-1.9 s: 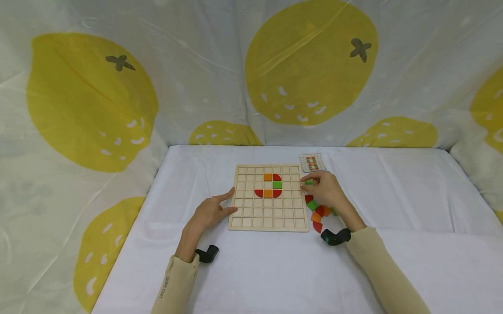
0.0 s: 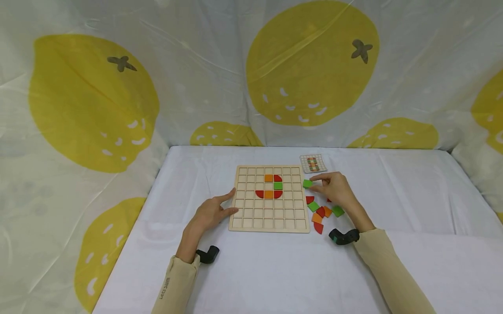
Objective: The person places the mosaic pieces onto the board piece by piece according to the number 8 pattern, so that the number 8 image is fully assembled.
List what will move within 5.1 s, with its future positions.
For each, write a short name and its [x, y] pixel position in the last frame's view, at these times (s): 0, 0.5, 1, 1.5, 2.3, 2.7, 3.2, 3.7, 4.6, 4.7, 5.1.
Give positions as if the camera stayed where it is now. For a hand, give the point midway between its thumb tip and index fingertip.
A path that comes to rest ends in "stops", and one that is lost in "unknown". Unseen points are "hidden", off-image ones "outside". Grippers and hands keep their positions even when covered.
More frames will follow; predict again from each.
green square tile: [307, 184] [280, 185] [263, 186] stops
right hand: [305, 185] [276, 186] [259, 187] [257, 186] [255, 186] [266, 187] [296, 186] [308, 194] [305, 201] [304, 202] [308, 195]

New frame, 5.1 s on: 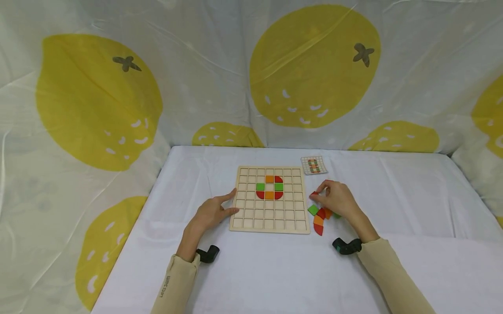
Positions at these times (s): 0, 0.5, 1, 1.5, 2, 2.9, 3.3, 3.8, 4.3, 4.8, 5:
red quarter-circle tile: [314, 194] [318, 192] [319, 193] [318, 194] [318, 194] [277, 182] [265, 180] [263, 180] stops
right hand: [309, 197] [314, 196] [316, 198] [313, 196] [315, 196] [272, 183] [261, 181] [259, 180] stops

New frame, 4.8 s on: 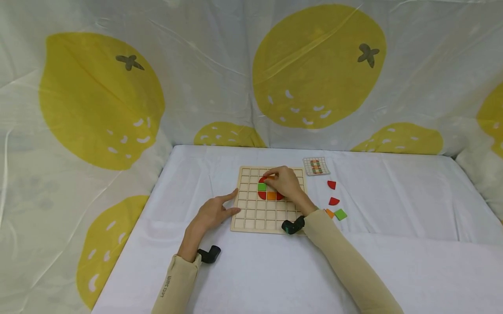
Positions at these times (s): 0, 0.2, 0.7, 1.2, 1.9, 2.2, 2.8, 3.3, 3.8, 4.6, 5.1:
red quarter-circle tile: [334, 201] [334, 201] [334, 201] [334, 201] [334, 201] [333, 200] [332, 198] [329, 199] [299, 202] [282, 205] [280, 205]
right hand: [259, 179] [259, 179] [288, 184] [322, 195] [329, 203] [326, 203] [331, 201] [325, 201] [294, 205] [277, 206] [275, 207]

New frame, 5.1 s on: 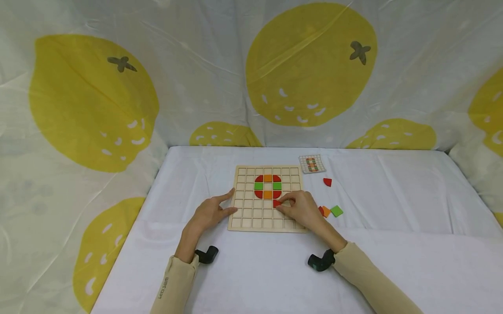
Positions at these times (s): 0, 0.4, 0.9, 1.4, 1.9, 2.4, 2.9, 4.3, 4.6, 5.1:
orange square tile: [326, 211] [326, 211] [326, 211] [326, 210] [325, 203] [325, 199] [291, 198] [267, 204] stops
right hand: [272, 206] [273, 205] [312, 202] [321, 212] [324, 206] [324, 202] [288, 200] [264, 202] [279, 194] [317, 182]

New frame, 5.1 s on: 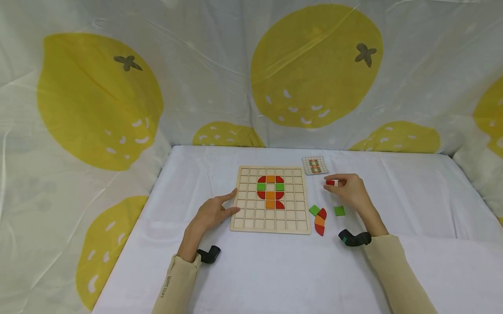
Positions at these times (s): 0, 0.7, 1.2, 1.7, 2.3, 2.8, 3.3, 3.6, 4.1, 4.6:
red quarter-circle tile: [330, 182] [332, 187] [328, 192] [323, 194] [322, 190] [317, 192] [316, 192] [317, 191] [317, 190] [307, 188]
right hand: [320, 184] [326, 191] [327, 195] [318, 197] [320, 193] [313, 195] [312, 195] [312, 195] [314, 192] [303, 191]

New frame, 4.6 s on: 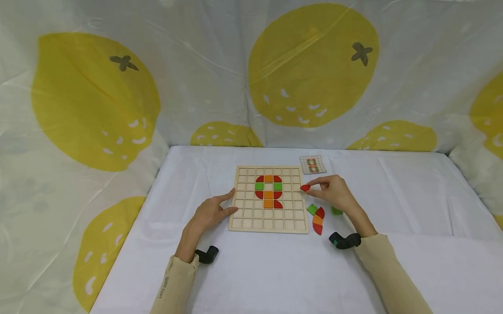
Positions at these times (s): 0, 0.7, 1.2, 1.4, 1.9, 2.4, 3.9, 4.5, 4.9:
red quarter-circle tile: [305, 188] [263, 203] [259, 204] stops
green square tile: [336, 210] [336, 210] [336, 210] [336, 210] [336, 210] hidden [332, 207] [301, 208] [283, 213]
right hand: [301, 191] [258, 204] [253, 204] [253, 204] [257, 203] [304, 202] [333, 209] [300, 211] [281, 215]

